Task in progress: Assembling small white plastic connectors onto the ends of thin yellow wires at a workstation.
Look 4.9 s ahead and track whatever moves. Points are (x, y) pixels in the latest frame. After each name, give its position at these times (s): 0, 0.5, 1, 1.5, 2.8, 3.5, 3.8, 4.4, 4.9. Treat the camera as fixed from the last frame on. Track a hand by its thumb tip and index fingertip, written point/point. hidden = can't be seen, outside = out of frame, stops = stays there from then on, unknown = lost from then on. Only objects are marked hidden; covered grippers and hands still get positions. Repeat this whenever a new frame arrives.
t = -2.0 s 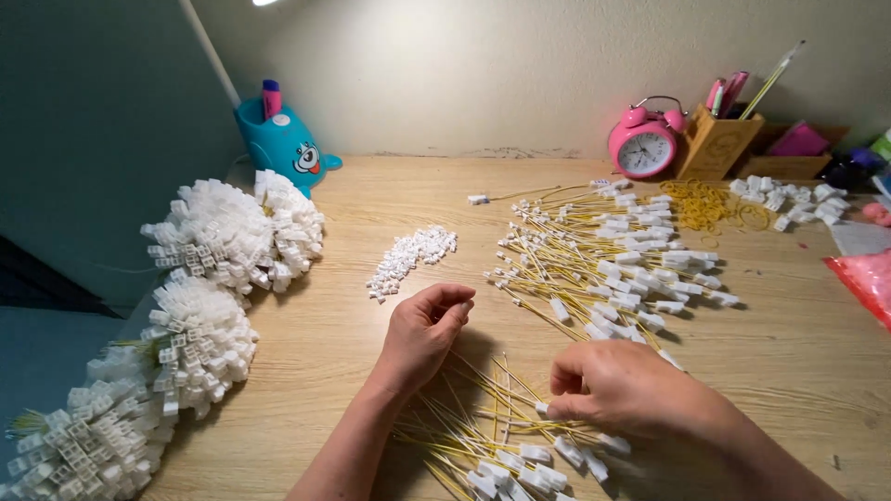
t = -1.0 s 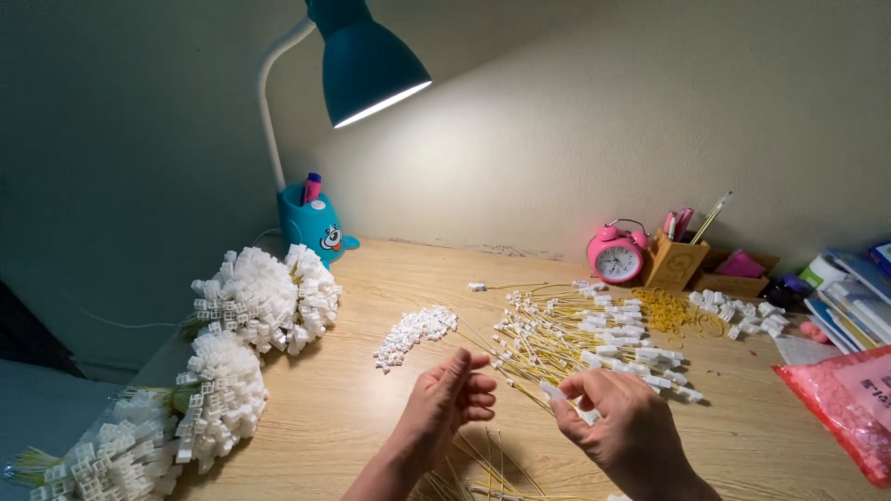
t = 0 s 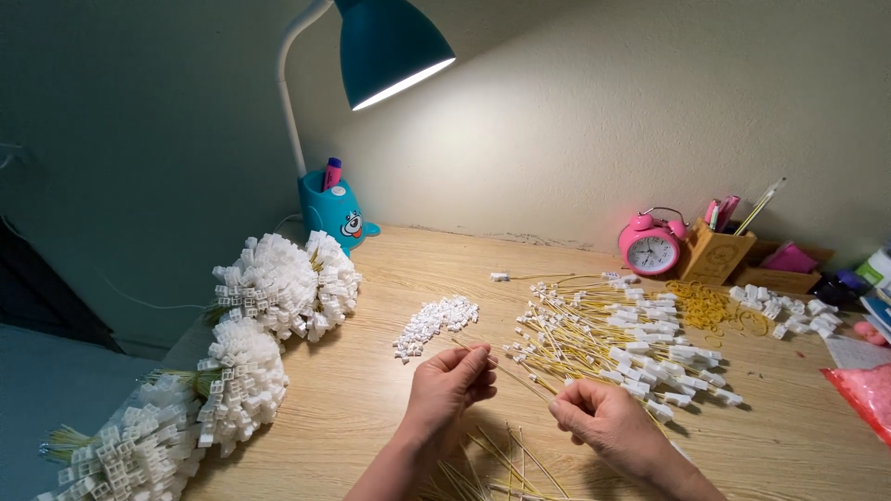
yellow wire with white plug: (522, 381) (501, 371) stops
left hand: (485, 350)/(490, 354) (484, 352)/(489, 352) (492, 365)/(484, 347) (494, 363)/(488, 357) (448, 328)/(447, 335) (455, 337)/(450, 349) (450, 344)/(443, 353) (461, 335)/(461, 347) (474, 355)/(474, 344)
right hand: (552, 405)/(557, 417) (505, 374)/(499, 377) (500, 370)/(504, 381) (501, 373)/(502, 381) (509, 372)/(511, 386) stops

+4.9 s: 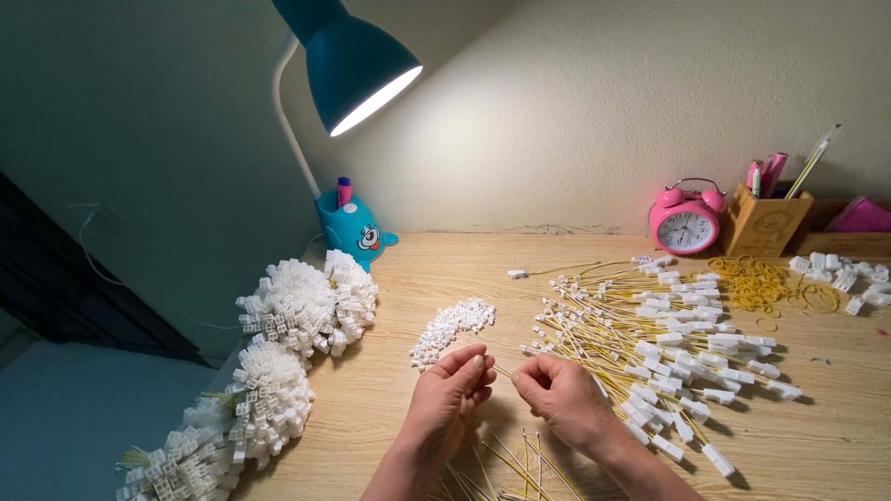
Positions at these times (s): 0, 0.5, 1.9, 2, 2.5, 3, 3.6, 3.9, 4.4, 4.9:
small white plastic connector: (484, 358) (485, 364) (488, 365) (489, 365) (491, 368) (496, 368) (497, 368) (502, 372) stops
left hand: (482, 361)/(484, 349) (480, 361)/(484, 358) (483, 364)/(481, 356) (483, 364)/(481, 356) (486, 366)/(486, 360) (491, 368)/(495, 361) (490, 366)/(499, 360) (497, 370)/(500, 361) (495, 371)/(490, 357) (502, 373)/(498, 362)

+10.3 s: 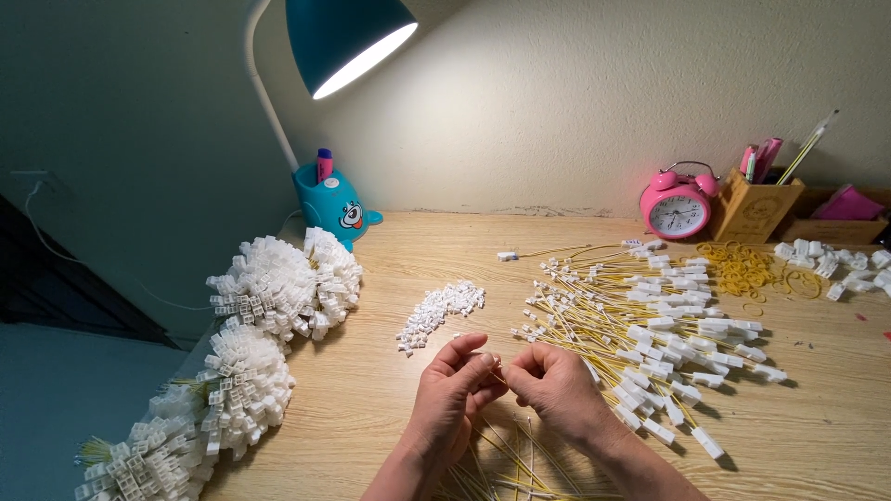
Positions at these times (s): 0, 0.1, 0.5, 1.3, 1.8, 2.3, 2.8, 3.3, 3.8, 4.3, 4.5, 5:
yellow wire with white plug: (503, 380) (503, 380) (503, 371) (497, 366) (496, 365) (501, 365) (502, 364) (503, 364) (503, 365) (541, 335) (557, 322) hidden
left hand: (491, 359)/(483, 342) (493, 359)/(483, 342) (496, 363)/(493, 345) (480, 351)/(472, 340) (477, 349)/(469, 339) (480, 352)/(473, 341) (483, 354)/(475, 341) (484, 354)/(476, 341) (488, 358)/(481, 343) (486, 350)/(481, 336) (492, 359)/(488, 341) (515, 384)/(523, 371)
right hand: (506, 372)/(514, 381) (506, 370)/(515, 382) (506, 369)/(515, 381) (497, 370)/(501, 370) (498, 372)/(497, 368) (503, 369)/(506, 374) (504, 367)/(508, 375) (504, 367)/(509, 375) (501, 368)/(513, 378) (540, 345)/(539, 312) (567, 330)/(559, 313) (570, 384)/(570, 370)

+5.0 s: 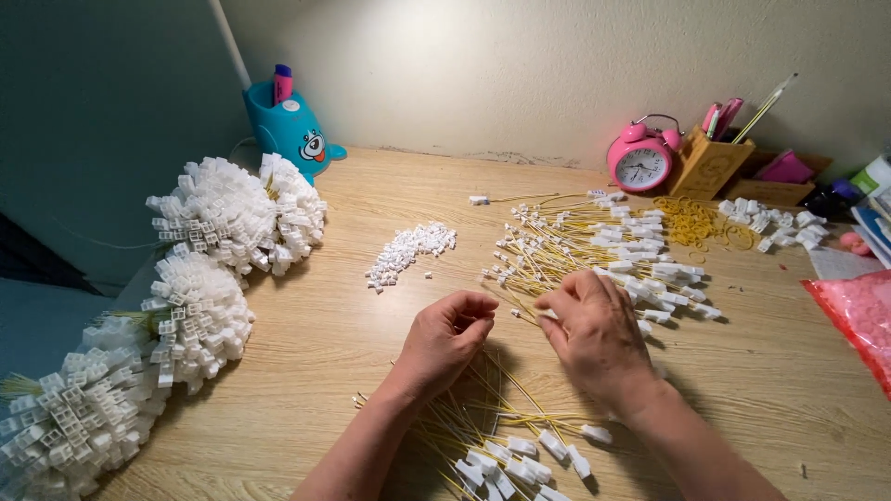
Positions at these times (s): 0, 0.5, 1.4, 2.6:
yellow wires with white plugs: hidden (520, 404) (534, 333) (473, 263)
left hand: (490, 319)/(498, 307) (498, 329)/(505, 317) (466, 291)/(482, 271) (456, 277)/(456, 260)
right hand: (542, 320)/(543, 307) (536, 387)/(535, 397) (541, 311)/(542, 286) (489, 273)/(483, 270)

